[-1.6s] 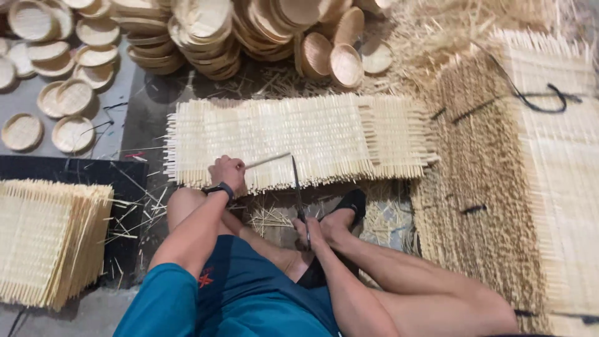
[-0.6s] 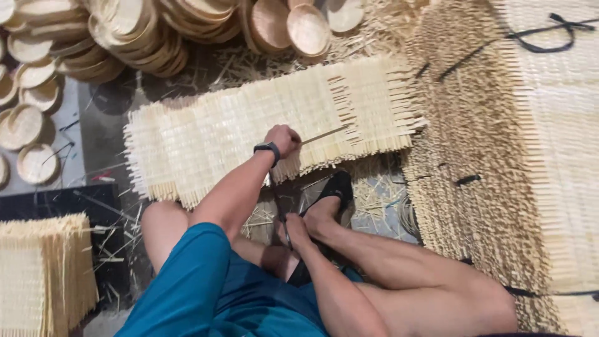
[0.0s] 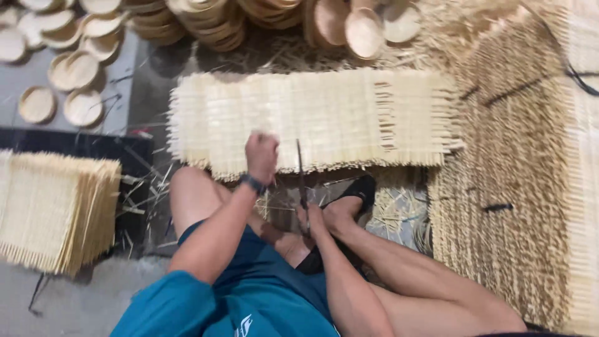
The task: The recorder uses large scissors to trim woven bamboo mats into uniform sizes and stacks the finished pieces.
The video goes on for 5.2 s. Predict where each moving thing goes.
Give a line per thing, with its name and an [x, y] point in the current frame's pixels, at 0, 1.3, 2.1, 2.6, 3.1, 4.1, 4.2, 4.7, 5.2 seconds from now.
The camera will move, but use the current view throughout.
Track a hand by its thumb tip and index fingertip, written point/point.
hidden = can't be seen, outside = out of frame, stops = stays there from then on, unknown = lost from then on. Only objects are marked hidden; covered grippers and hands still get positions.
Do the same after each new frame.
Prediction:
large black scissors: [302, 185] [302, 186] [306, 174] [307, 168] [305, 165] [308, 141] [309, 139] [307, 130] [314, 129]
thin bamboo measuring stick: hidden [262, 161] [265, 157] [255, 171] [260, 167] [265, 168] [265, 165] [264, 170] [267, 173]
woven bamboo mat piece: [253, 124] [252, 122] [256, 127] [258, 135] [257, 138] [261, 137] stops
left hand: [275, 138]/[276, 140] [289, 153]/[288, 156] [289, 152]/[287, 158] [286, 161]/[282, 169] [284, 160]/[280, 164] [287, 159]/[283, 161] stops
right hand: [306, 201]/[302, 211] [295, 203]/[299, 212] [299, 190]/[303, 196] [299, 190]/[297, 190] [298, 182]/[303, 192] [304, 169]/[306, 170] [308, 165]/[309, 170] [305, 148]/[307, 155] [312, 149]/[319, 153]

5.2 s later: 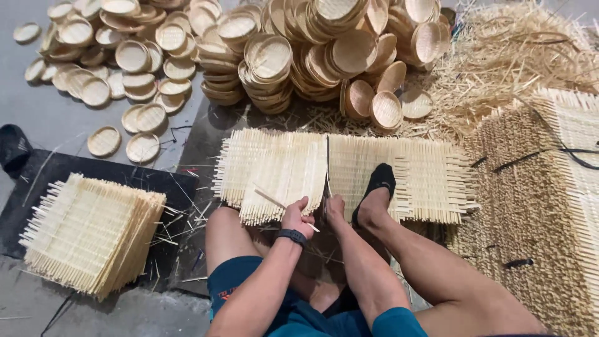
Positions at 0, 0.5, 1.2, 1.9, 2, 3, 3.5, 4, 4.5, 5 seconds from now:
large black scissors: [328, 178] [325, 178] [301, 236] stops
thin bamboo measuring stick: [285, 210] [285, 214] [283, 213] [303, 183] [308, 177] [245, 177] [155, 244] [160, 231] [164, 222] [152, 250]
woven bamboo mat piece: [285, 176] [284, 184] [294, 182] [357, 177] [357, 176] [302, 168] [112, 188] [94, 221] [88, 211] [94, 223]
woven bamboo mat piece: [362, 174] [362, 174] [362, 174] [360, 189] [359, 187] [307, 171] [146, 173] [118, 215] [111, 207] hidden
left hand: [305, 198]/[303, 199] [304, 201]/[304, 202] [310, 216]/[309, 216] [313, 184]/[310, 188] [320, 183]/[315, 188] [267, 187]/[262, 177] [151, 220]/[149, 228] [131, 217]/[141, 220] [133, 215]/[142, 217] [148, 231]/[159, 230]
right hand: [326, 196]/[332, 200] [319, 189]/[323, 198] [350, 200]/[328, 197] [391, 196]/[390, 190] [388, 196]/[387, 191] [352, 184]/[352, 180] [321, 194]/[322, 196] [326, 214]/[328, 218] [328, 220]/[331, 226] [329, 227]/[331, 232]

